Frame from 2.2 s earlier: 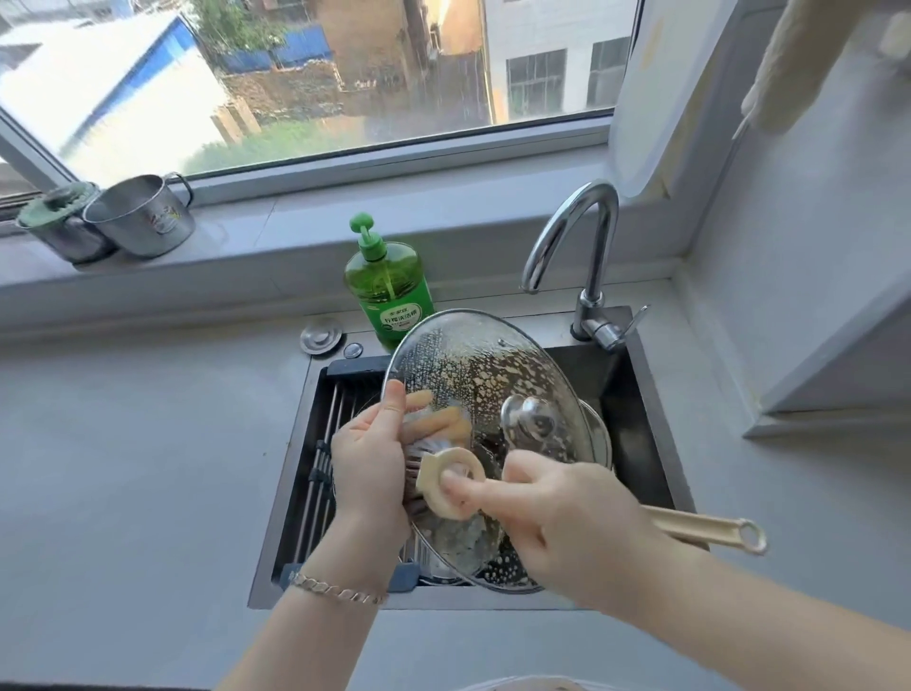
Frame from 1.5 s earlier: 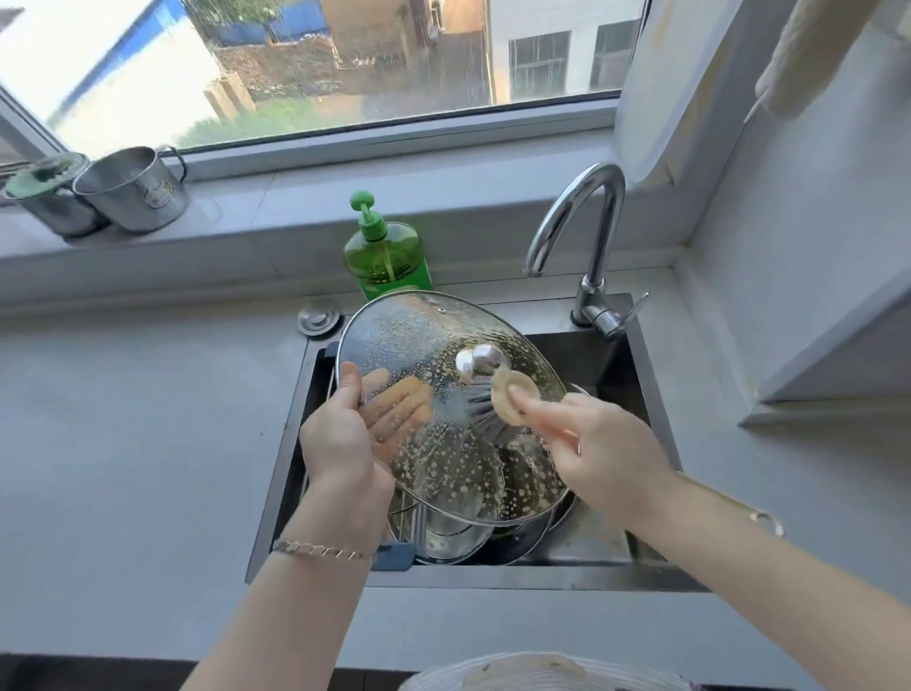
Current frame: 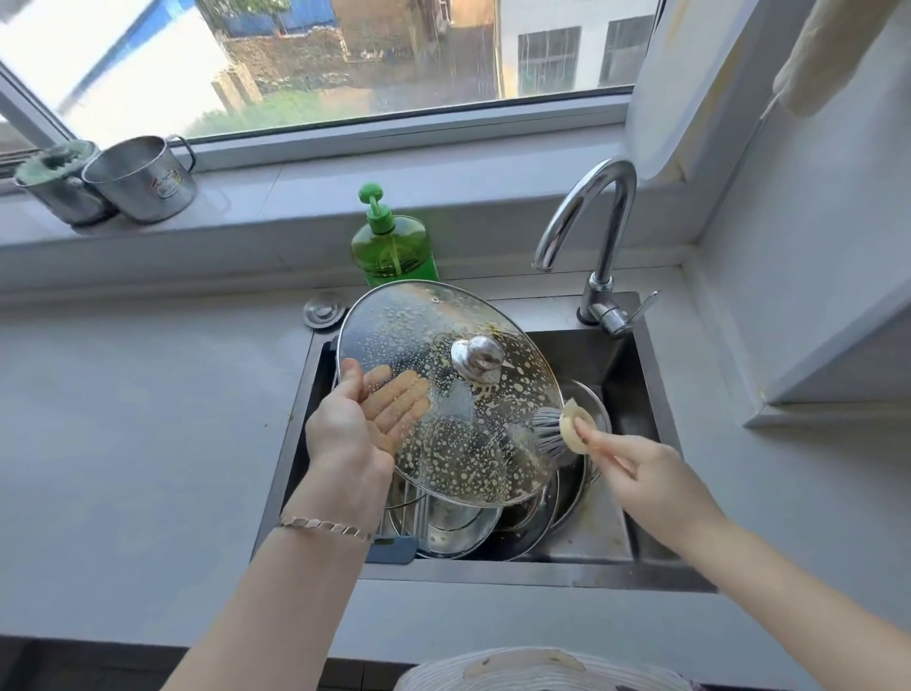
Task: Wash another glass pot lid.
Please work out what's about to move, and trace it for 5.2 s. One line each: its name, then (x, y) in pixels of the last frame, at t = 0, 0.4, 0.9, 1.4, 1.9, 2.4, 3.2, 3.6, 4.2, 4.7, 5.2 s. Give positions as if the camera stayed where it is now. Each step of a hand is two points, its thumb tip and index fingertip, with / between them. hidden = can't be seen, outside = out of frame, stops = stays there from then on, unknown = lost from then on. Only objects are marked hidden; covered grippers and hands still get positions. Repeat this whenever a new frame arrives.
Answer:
glass pot lid with round steel knob: (450, 393) (517, 446) (512, 433) (518, 389) (491, 402) (471, 401) (446, 387) (448, 394) (476, 401) (479, 411) (451, 410)
dish brush with beige handle: (591, 437) (572, 379) (573, 381) (583, 338) (541, 415) (569, 412) (539, 464) (599, 407) (613, 384) (597, 374) (604, 452)
left hand: (356, 357)/(396, 373) (416, 353)/(445, 381) (439, 342)/(459, 347) (438, 362)/(479, 347) (406, 376)/(453, 363) (378, 382)/(432, 367) (352, 383)/(400, 362) (355, 390)/(404, 373) (376, 383)/(426, 378) (388, 394)/(436, 382) (370, 409)/(412, 385)
right hand: (589, 447)/(562, 415) (508, 409)/(536, 372) (517, 390)/(535, 381) (553, 332)/(571, 327) (555, 447)/(518, 408) (580, 415)/(537, 385) (553, 487)/(512, 461) (603, 403)/(571, 374) (610, 386)/(585, 357) (600, 376)/(568, 351) (604, 454)/(573, 417)

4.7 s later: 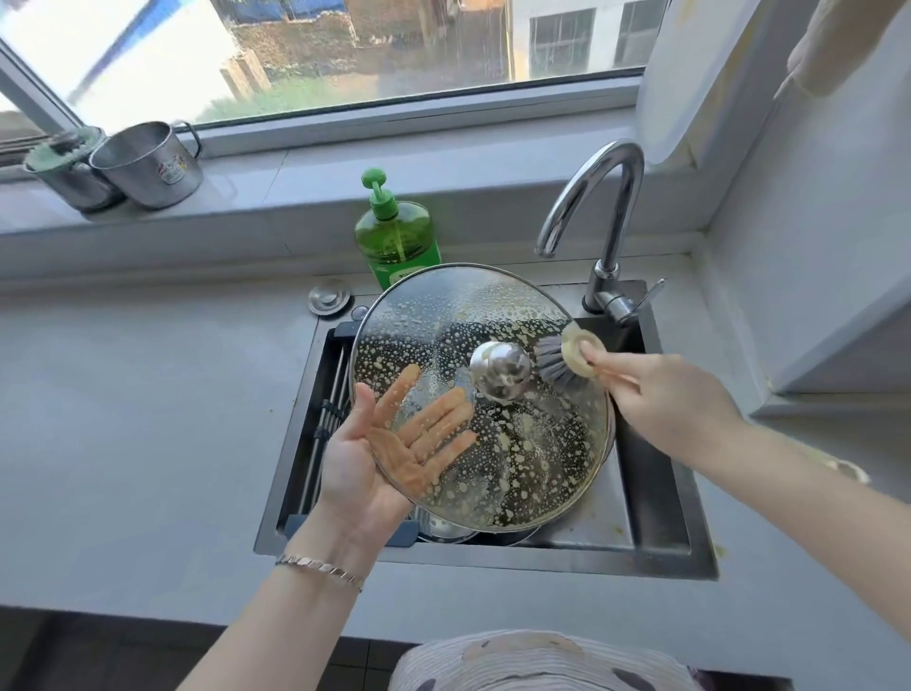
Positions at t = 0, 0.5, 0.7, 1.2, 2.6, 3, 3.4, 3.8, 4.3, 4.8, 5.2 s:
glass pot lid with round steel knob: (481, 398) (454, 397) (478, 402) (481, 428) (598, 455) (587, 478) (540, 477) stops
dish brush with beige handle: (598, 360) (603, 439) (630, 371) (673, 417) (622, 381) (635, 417) (635, 409) (514, 330) (410, 258) (401, 247) (398, 248)
left hand: (385, 376)/(434, 366) (367, 391)/(411, 369) (390, 396)/(436, 374) (414, 389)/(443, 391) (497, 379)/(510, 379) (489, 374)/(500, 376) (484, 389)/(493, 389) (402, 297)/(412, 283) (388, 169)/(396, 180) (397, 184)/(411, 175) (396, 186)/(405, 170)
right hand: (601, 362)/(570, 337) (604, 440)/(573, 403) (631, 373)/(607, 342) (631, 447)/(643, 413) (623, 395)/(634, 405) (631, 433)/(641, 434) (647, 425)/(637, 423) (504, 323)/(500, 345) (409, 234)/(400, 271) (400, 223)/(397, 259) (397, 223)/(396, 260)

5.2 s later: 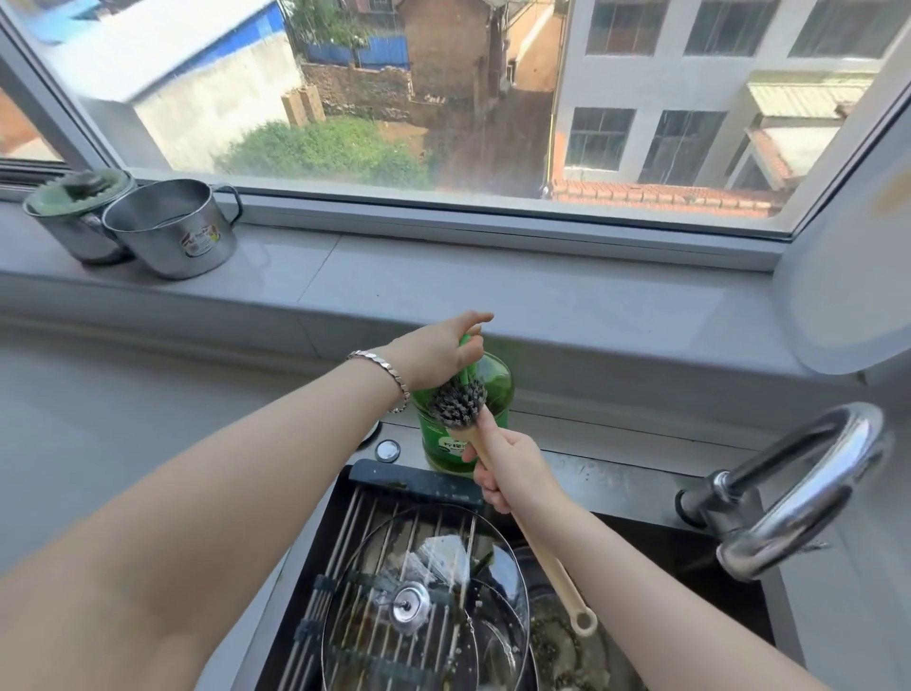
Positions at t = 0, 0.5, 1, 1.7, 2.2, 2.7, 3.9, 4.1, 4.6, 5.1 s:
stained glass pot lid with metal ring handle: (424, 610) (424, 610) (421, 632) (415, 646) outside outside outside outside outside outside
dish brush with beige handle: (474, 439) (490, 619) (502, 675) (576, 654) outside outside outside outside outside outside
left hand: (480, 339)/(491, 314) (354, 590)/(318, 574) (311, 674)/outside (282, 646)/(321, 650) (401, 660)/outside outside outside outside outside outside
right hand: (479, 402)/(469, 457) (482, 591)/(495, 663) (498, 644)/outside (575, 660)/(568, 594) outside outside outside outside outside outside

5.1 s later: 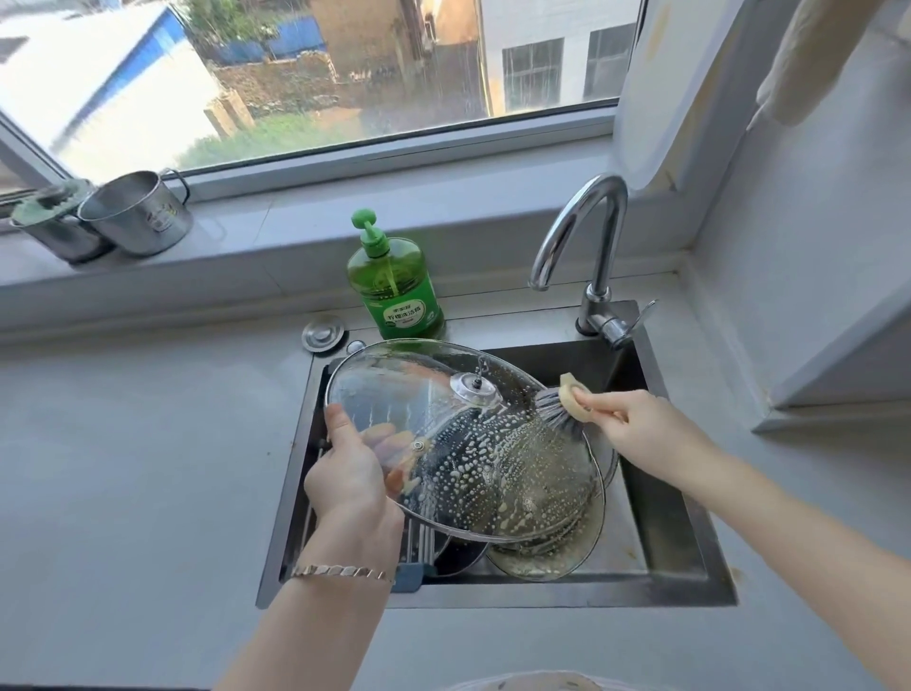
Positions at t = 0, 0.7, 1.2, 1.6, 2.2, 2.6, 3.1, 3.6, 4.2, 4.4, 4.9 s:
stained glass pot lid with metal ring handle: (461, 440) (473, 464) (507, 496) (506, 465) (513, 410) (505, 431) (503, 441) (510, 444) (494, 407) (483, 401) (484, 404)
dish brush with beige handle: (587, 407) (626, 411) (562, 414) (571, 399) (578, 364) (541, 464) (573, 398) (590, 417) (622, 421) (575, 483) (597, 454)
left hand: (336, 401)/(393, 426) (355, 385)/(401, 423) (402, 376)/(424, 422) (416, 342)/(444, 371) (405, 393)/(464, 375) (408, 404)/(468, 390) (404, 410)/(466, 401) (403, 411)/(464, 403) (390, 385)/(448, 372) (383, 381)/(438, 367) (387, 383)/(441, 369)
right hand: (582, 404)/(552, 387) (601, 426)/(609, 398) (528, 437)/(565, 469) (536, 408)/(552, 442) (545, 358)/(562, 388) (569, 507)/(510, 462) (579, 388)/(536, 352) (593, 415)/(556, 373) (623, 420)/(587, 378) (595, 515)/(544, 480) (603, 472)/(558, 438)

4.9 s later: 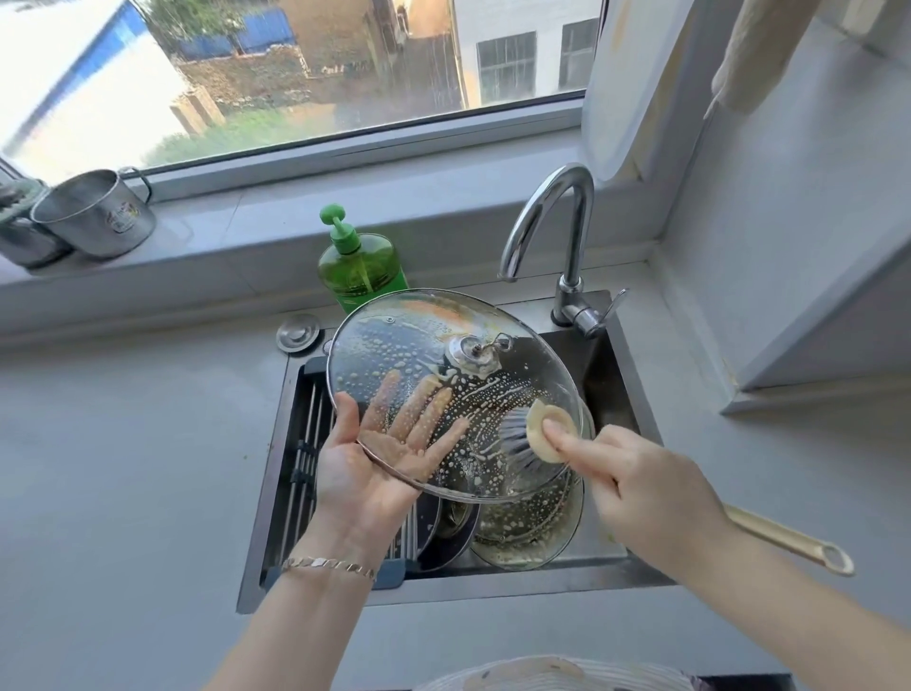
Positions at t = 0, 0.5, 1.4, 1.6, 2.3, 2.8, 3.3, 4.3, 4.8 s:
stained glass pot lid with metal ring handle: (455, 396) (473, 419) (445, 404) (445, 400) (462, 423) (463, 428) (477, 441) (490, 466) (494, 460)
dish brush with beige handle: (567, 440) (617, 379) (606, 442) (617, 423) (577, 400) (567, 392) (588, 378) (528, 334) (506, 319)
left hand: (357, 379)/(412, 363) (365, 405)/(423, 387) (338, 389)/(394, 377) (336, 376)/(395, 376) (366, 405)/(423, 396) (383, 398)/(433, 394) (429, 452)/(455, 400) (416, 494)/(474, 426) (415, 501)/(475, 426)
right hand: (573, 458)/(528, 427) (614, 377)/(584, 351) (608, 449)/(574, 415) (615, 427)/(591, 396) (579, 412)/(551, 376) (572, 405)/(547, 375) (577, 380)/(561, 361) (536, 340)/(501, 317) (514, 327)/(477, 309)

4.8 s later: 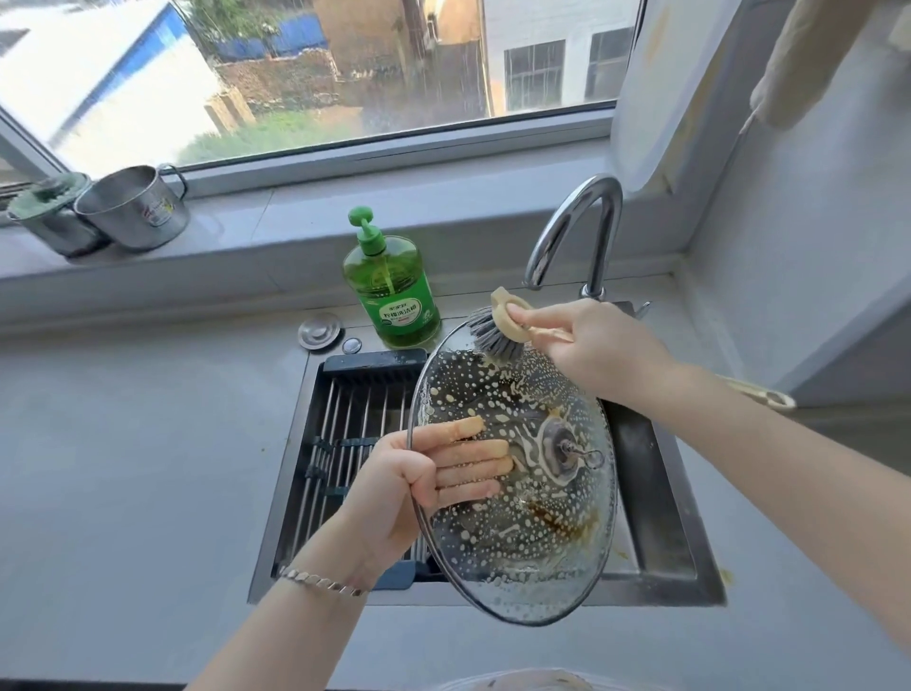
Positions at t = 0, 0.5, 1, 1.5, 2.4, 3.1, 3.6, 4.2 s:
stained glass pot lid with metal ring handle: (512, 467) (500, 458) (504, 460) (481, 432) (590, 431) (545, 482) (540, 461) (530, 453)
dish brush with beige handle: (530, 326) (592, 355) (585, 365) (575, 417) (727, 330) (665, 400) (573, 428) (562, 439)
left hand: (433, 503)/(495, 432) (418, 492)/(471, 417) (421, 482)/(462, 414) (429, 441)/(443, 390) (513, 405)/(490, 402) (469, 542)/(468, 419) (482, 524)/(467, 396) (477, 523)/(455, 392)
right hand: (537, 335)/(501, 315) (578, 352)/(567, 342) (578, 362)/(561, 344) (525, 488)/(554, 437) (657, 355)/(696, 374) (665, 414)/(689, 408) (583, 430)/(572, 353) (567, 441)/(526, 401)

